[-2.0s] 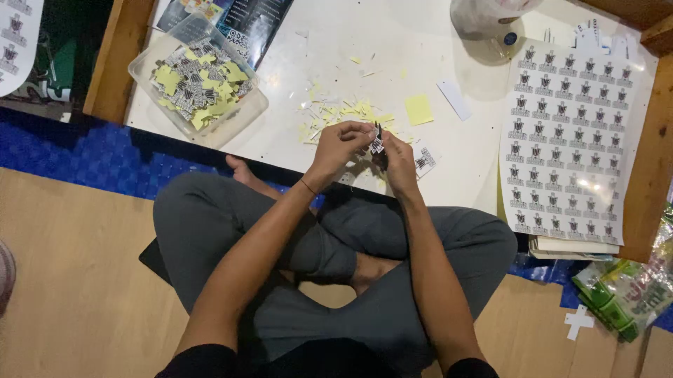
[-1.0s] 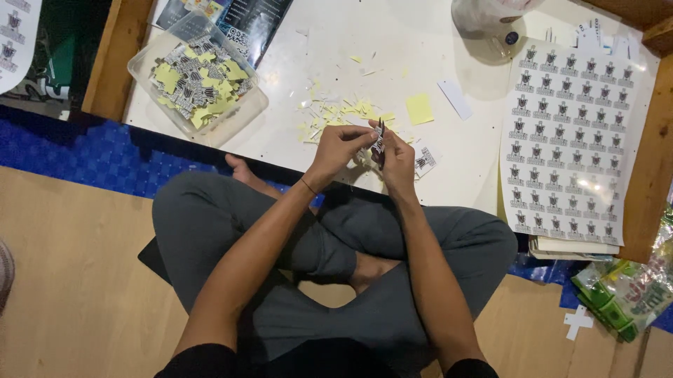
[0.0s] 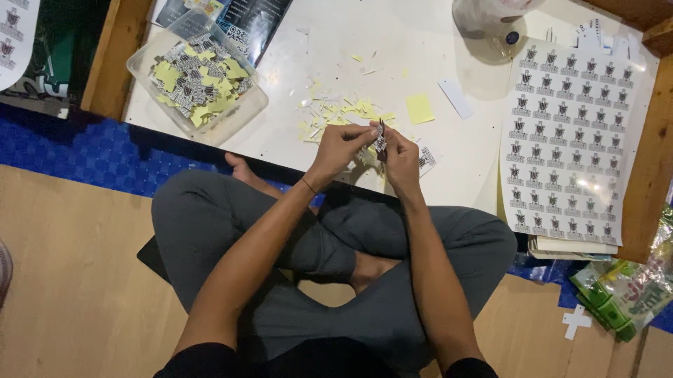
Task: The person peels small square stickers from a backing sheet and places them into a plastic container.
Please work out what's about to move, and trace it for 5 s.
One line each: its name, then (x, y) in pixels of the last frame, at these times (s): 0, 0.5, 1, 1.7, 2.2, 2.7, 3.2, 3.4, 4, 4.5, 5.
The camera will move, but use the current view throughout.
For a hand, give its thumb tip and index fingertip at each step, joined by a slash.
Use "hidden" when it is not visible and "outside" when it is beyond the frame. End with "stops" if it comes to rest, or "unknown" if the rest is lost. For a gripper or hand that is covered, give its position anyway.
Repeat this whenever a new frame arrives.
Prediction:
small black thread snips: (383, 138) (380, 139) (381, 137) (398, 139) (403, 138) (392, 143) (377, 142) (390, 148) (390, 151) (390, 151) (381, 141)
small black-and-white logo sticker: (379, 142) (376, 143) (375, 143) (371, 133) (375, 128) (362, 123) (363, 124) (362, 125) (365, 132) (365, 133) (360, 123)
left hand: (382, 134)/(380, 126) (375, 130)/(377, 123) (376, 130)/(377, 126) (369, 123)/(371, 121) (381, 127)/(377, 123) (372, 127)/(367, 121) (373, 126)/(366, 121) (371, 126)/(364, 119) (371, 138)/(369, 130) (368, 139)/(370, 131) (370, 124)/(366, 123)
right hand: (386, 130)/(372, 128) (385, 132)/(371, 135) (384, 132)/(371, 134) (377, 132)/(380, 133) (385, 129)/(386, 138) (377, 132)/(373, 144) (385, 130)/(376, 156) (378, 133)/(370, 148) (376, 142)/(372, 151) (378, 143)/(374, 152) (385, 131)/(372, 157)

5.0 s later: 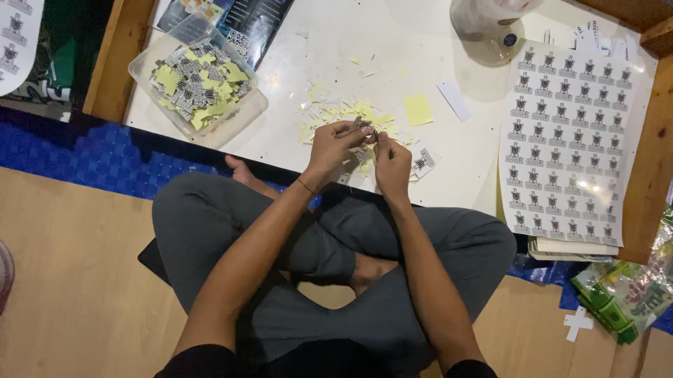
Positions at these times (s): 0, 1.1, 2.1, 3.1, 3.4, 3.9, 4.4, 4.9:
small black thread snips: (380, 143) (383, 150) (384, 149) (385, 148) (387, 150) (396, 144) (397, 137) (397, 138)
small black-and-white logo sticker: (359, 125) (361, 127) (362, 126) (362, 127) (363, 127) (363, 125) (378, 125) (381, 119)
right hand: (384, 133)/(371, 158) (383, 132)/(370, 141) (379, 135)/(368, 145) (379, 134)/(370, 145) (375, 137)/(371, 148) (392, 128)/(375, 136) (386, 133)/(384, 138) (385, 132)/(381, 137)

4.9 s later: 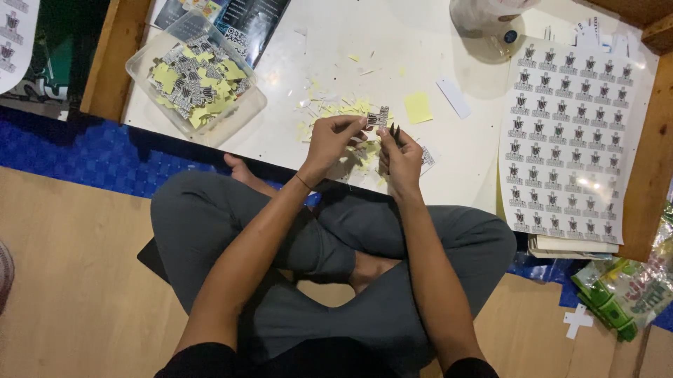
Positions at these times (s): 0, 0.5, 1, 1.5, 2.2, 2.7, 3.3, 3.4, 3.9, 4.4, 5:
small black thread snips: (395, 136) (398, 135) (399, 135) (400, 137) (397, 136) (379, 142) (378, 142) (378, 143) (379, 145) (381, 144) (385, 149)
small black-and-white logo sticker: (379, 118) (375, 119) (377, 121) (371, 122) (364, 123) (361, 117) stops
left hand: (365, 120)/(365, 120) (362, 118)/(364, 121) (363, 118)/(366, 120) (369, 122)/(366, 121) (372, 126)/(371, 129) (366, 122)/(366, 128) (369, 126)/(367, 133) (368, 125)/(367, 133) (366, 125)/(364, 133) (368, 125)/(365, 136) (361, 125)/(361, 129)
right hand: (383, 130)/(379, 135) (380, 132)/(385, 124) (385, 128)/(384, 132) (389, 126)/(384, 139) (382, 127)/(380, 130) (376, 132)/(365, 151) (379, 130)/(369, 153) (379, 130)/(368, 153) (379, 133)/(367, 155) (376, 132)/(373, 159) (373, 133)/(365, 142)

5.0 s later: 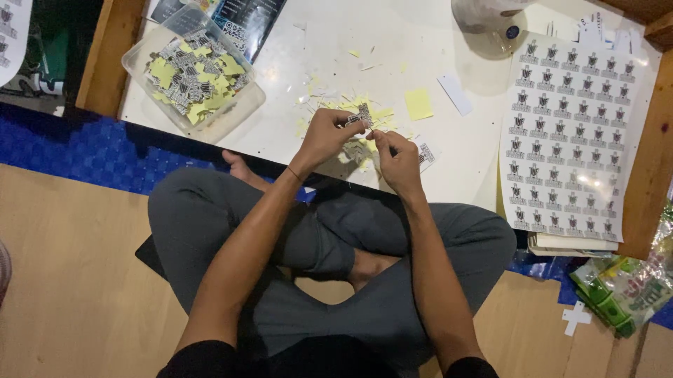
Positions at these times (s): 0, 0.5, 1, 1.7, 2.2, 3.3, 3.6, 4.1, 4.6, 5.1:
small black thread snips: (387, 146) (387, 146) (386, 147) (387, 146) (387, 145) (398, 138) (401, 137) (393, 145) (432, 164) (449, 159)
small black-and-white logo sticker: (360, 117) (360, 117) (360, 120) (360, 120) (360, 118) (371, 134) (376, 129) (352, 115) hidden hidden
left hand: (362, 121)/(362, 126) (361, 125)/(360, 128) (363, 126)/(362, 132) (362, 128)/(360, 135) (366, 125)/(363, 135) (371, 143)/(365, 146) (372, 129)/(370, 122) (359, 113)/(355, 103) (312, 58)/(312, 51) (280, 49)/(279, 48)
right hand: (375, 130)/(366, 139) (375, 130)/(365, 141) (373, 134)/(365, 143) (372, 136)/(368, 141) (374, 133)/(365, 139) (373, 135)/(375, 136) (378, 132)/(380, 138) (371, 139)/(373, 141) (417, 159)/(411, 159) (440, 156)/(434, 149)

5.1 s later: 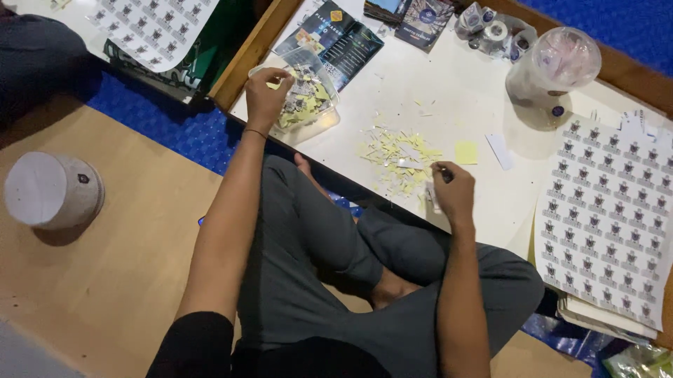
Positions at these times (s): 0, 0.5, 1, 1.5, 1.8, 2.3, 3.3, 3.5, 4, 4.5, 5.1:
small black thread snips: (445, 173) (452, 173) (417, 162) (428, 153) (415, 155) (407, 171) (392, 169) (372, 171) (369, 163) stops
small black-and-white logo sticker: hidden (419, 173) (419, 173) (412, 160) (397, 159) (385, 183) (370, 161) stops
left hand: (292, 77)/(290, 76) (339, 114)/(335, 107) (358, 159)/(354, 158) (360, 155)/(361, 148) (353, 156)/(362, 153) (372, 175)/(374, 170) (365, 160)/(365, 148) stops
right hand: (436, 170)/(431, 165) (439, 175)/(442, 170) (407, 178)/(424, 161) (415, 162)/(420, 159) (393, 157)/(400, 162) (383, 167)/(386, 176) (381, 158)/(373, 164) (374, 165)/(367, 176) (372, 165)/(362, 172) stops

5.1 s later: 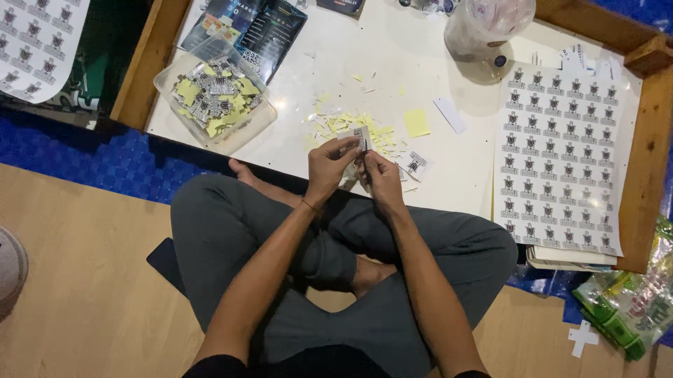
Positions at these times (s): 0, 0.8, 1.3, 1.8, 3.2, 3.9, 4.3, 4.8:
small black-and-white logo sticker: (357, 140) (358, 140) (358, 139) (360, 140) (361, 143) (365, 146) stops
right hand: (368, 154)/(357, 160) (367, 154)/(357, 164) (369, 156)/(365, 145) (368, 154)/(371, 138) (369, 155)/(374, 134) (371, 154)/(369, 140) stops

